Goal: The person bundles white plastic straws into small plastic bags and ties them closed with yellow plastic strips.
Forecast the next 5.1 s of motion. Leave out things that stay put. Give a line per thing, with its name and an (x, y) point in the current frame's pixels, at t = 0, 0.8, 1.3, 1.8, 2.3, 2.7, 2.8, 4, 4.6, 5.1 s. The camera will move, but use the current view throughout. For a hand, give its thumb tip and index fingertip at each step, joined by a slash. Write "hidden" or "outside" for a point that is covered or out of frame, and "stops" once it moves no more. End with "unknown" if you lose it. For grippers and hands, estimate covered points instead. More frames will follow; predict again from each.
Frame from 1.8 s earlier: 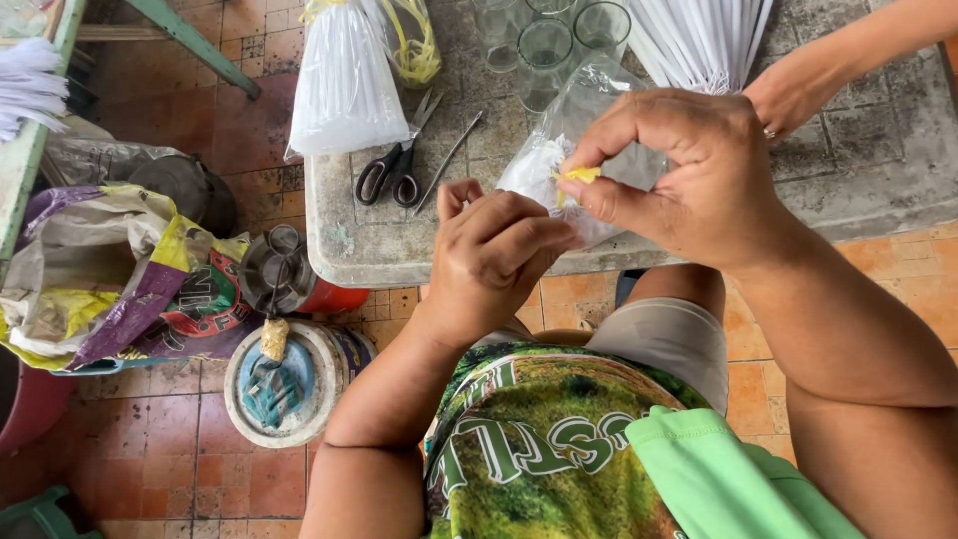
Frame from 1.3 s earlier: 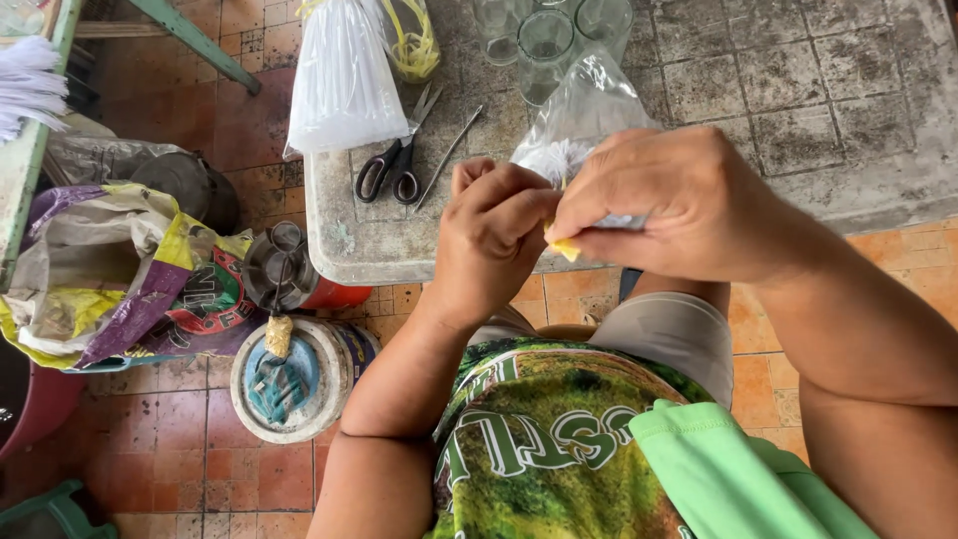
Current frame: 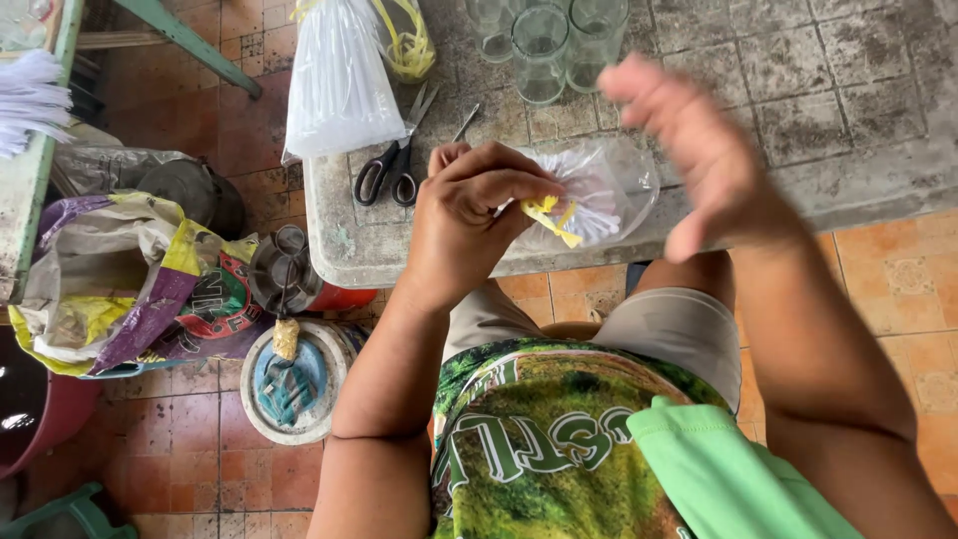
clear bag of white straws with yellow tie: (581, 198) (517, 187) (518, 166) (526, 170) (525, 187) (491, 191) (499, 190) (537, 177) (546, 190) (554, 154)
left hand: (546, 193)/(561, 192) (480, 265)/(454, 91) (531, 204)/(530, 123) (532, 184)/(534, 123) (553, 210)/(515, 165) (483, 263)/(473, 138) (482, 228)/(471, 183) (508, 145)/(493, 127) (557, 26)/(553, 51) outside/(550, 25)
right hand: (666, 245)/(621, 89) (514, 178)/(509, 142) (517, 192)/(504, 119) (523, 234)/(510, 80) (491, 235)/(497, 166) (492, 219)/(496, 154) (497, 222)/(496, 136) (539, 210)/(562, 102) (558, 74)/(562, 63) (576, 78)/(587, 53)

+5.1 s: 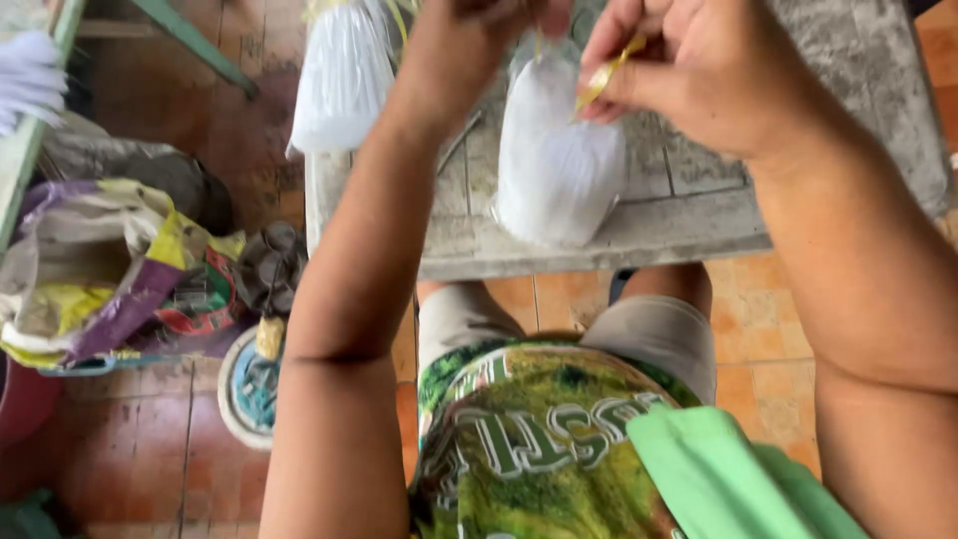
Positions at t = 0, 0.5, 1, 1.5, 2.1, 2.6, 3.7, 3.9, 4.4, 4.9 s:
clear bag of white straws with yellow tie: (560, 157) (559, 186) (559, 198) (558, 173) (564, 202) (579, 196) (568, 191) (565, 189) (566, 173) (553, 169)
left hand: (562, 19)/(563, 45) (610, 102)/(570, 88) (588, 92)/(556, 94) (600, 222)/(567, 227) (567, 181)/(524, 158) (575, 193)/(579, 184) (580, 169)/(569, 159) (581, 163)/(566, 148) (588, 133)/(570, 127) (566, 123)/(552, 123)
right hand: (582, 92)/(592, 72) (623, 98)/(633, 16) (549, 137)/(555, 119) (534, 147)/(560, 132) (531, 162)/(539, 154) (564, 115)/(588, 31) (558, 136)/(554, 131) (564, 120)/(579, 110) (594, 189)/(577, 85) (552, 141)/(539, 77)

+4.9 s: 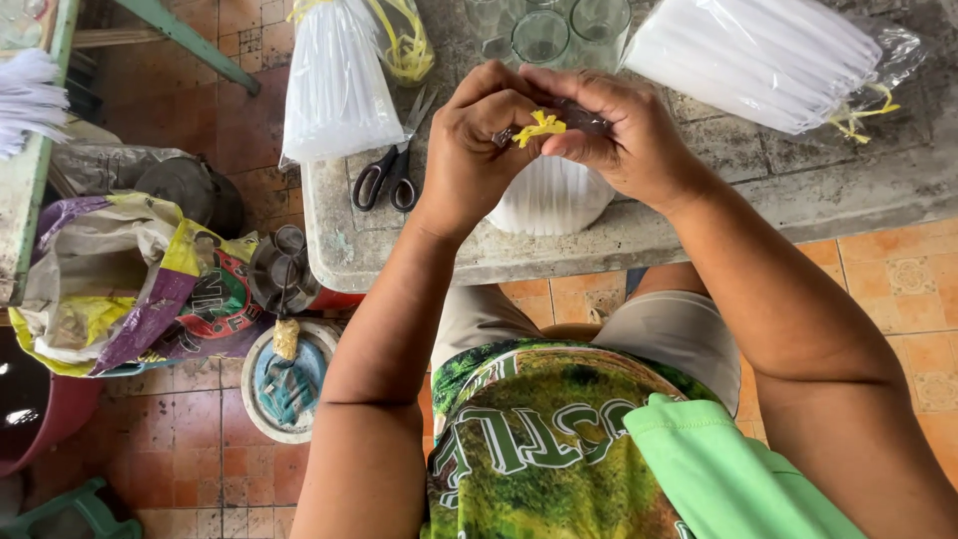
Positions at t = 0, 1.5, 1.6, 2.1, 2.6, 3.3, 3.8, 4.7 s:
clear bag of white straws with yellow tie: (549, 180) (532, 175) (532, 181) (537, 183) (530, 180) (528, 202) (527, 204) (546, 214)
left hand: (561, 129)/(545, 129) (512, 155)/(513, 104) (518, 146)/(502, 129) (507, 155)/(507, 124) (458, 172)/(447, 80) (539, 146)/(531, 146) (561, 236)/(551, 136) (561, 170)/(575, 133)
right hand: (546, 148)/(530, 73) (541, 144)/(532, 107) (538, 142)/(532, 110) (541, 135)/(532, 109) (545, 140)/(539, 108) (491, 177)/(514, 158) (487, 179)/(485, 180) (567, 166)/(573, 158)

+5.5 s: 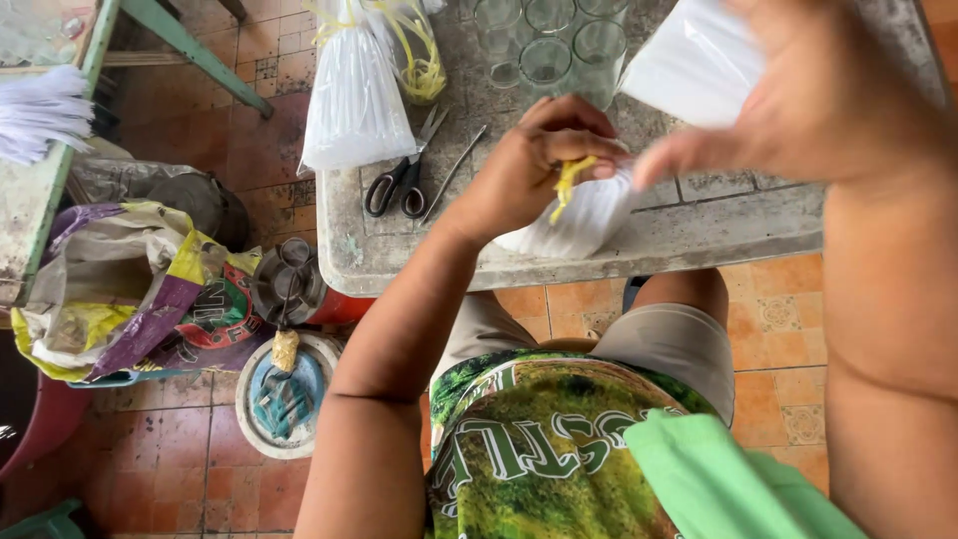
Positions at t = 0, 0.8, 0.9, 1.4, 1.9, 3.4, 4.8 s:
clear bag of white straws with yellow tie: (572, 207) (554, 215) (548, 218) (537, 201) (538, 203) (535, 195) (525, 225)
left hand: (618, 177)/(625, 161) (625, 157)/(608, 142) (634, 171)/(590, 143) (549, 149)/(565, 120) (576, 110)/(559, 105) (512, 140)/(506, 62) (559, 228)/(553, 151)

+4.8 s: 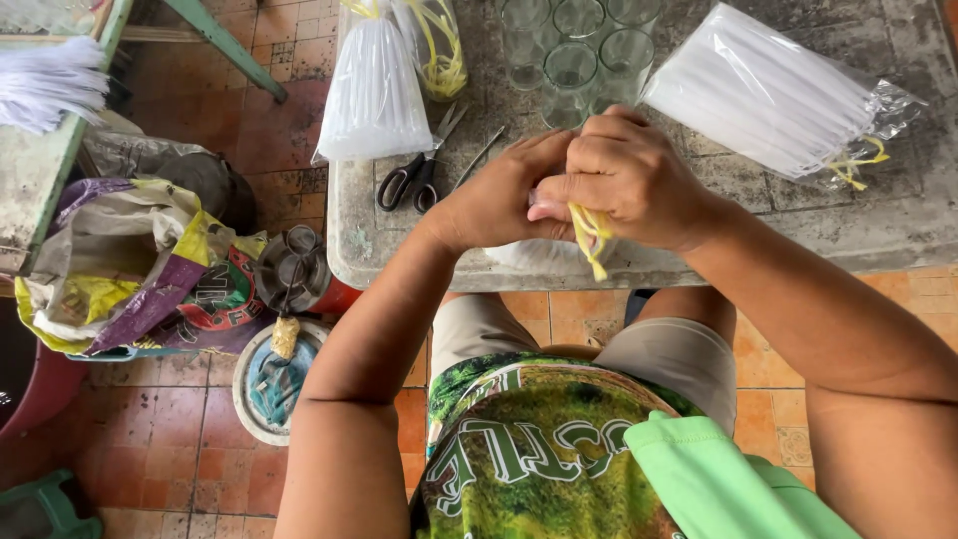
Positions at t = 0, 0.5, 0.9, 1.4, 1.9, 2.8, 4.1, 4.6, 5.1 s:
clear bag of white straws with yellow tie: (551, 232) (562, 223) (567, 215) (572, 222) (566, 223) (563, 232) (552, 230) (571, 191) (582, 175)
left hand: (585, 238)/(585, 159) (582, 188)/(588, 181) (590, 181)/(610, 161) (606, 199)/(614, 158) (599, 182)/(607, 166) (627, 182)/(609, 174) (544, 273)/(522, 166) (466, 149)/(457, 114) outside
right hand: (531, 212)/(540, 188) (520, 214)/(549, 183) (610, 225)/(613, 120) (590, 180)/(587, 175) (595, 206)/(599, 95) (539, 209)/(556, 192) (528, 185)/(557, 197) (572, 130)/(587, 140) (572, 129)/(585, 150)

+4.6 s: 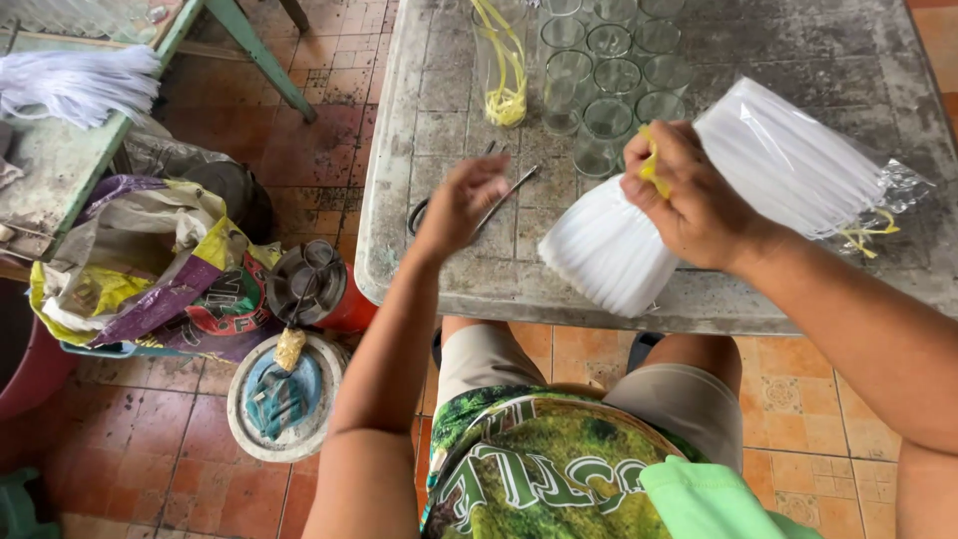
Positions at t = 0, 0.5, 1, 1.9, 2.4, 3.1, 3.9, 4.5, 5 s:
clear bag of white straws with yellow tie: (617, 237) (630, 223) (641, 214) (651, 225) (655, 226) (634, 236) (621, 226) (612, 239) (606, 242)
yellow plastic strip: hidden hidden hidden hidden hidden (609, 164) (577, 178) (546, 127) (597, 191)
left hand: (515, 190)/(509, 158) (467, 10)/outside (477, 4)/(484, 3) outside outside (619, 178)/(627, 131) (556, 197)/(562, 172) (511, 155)/(509, 151) (607, 173)/(608, 167)
right hand: (624, 183)/(635, 193) (625, 182)/(634, 202) (625, 184)/(638, 195) (632, 182)/(642, 184) (636, 183)/(644, 178) (631, 178)/(634, 195) (629, 176)/(635, 197) (611, 206)/(635, 205) (615, 208)/(632, 197)

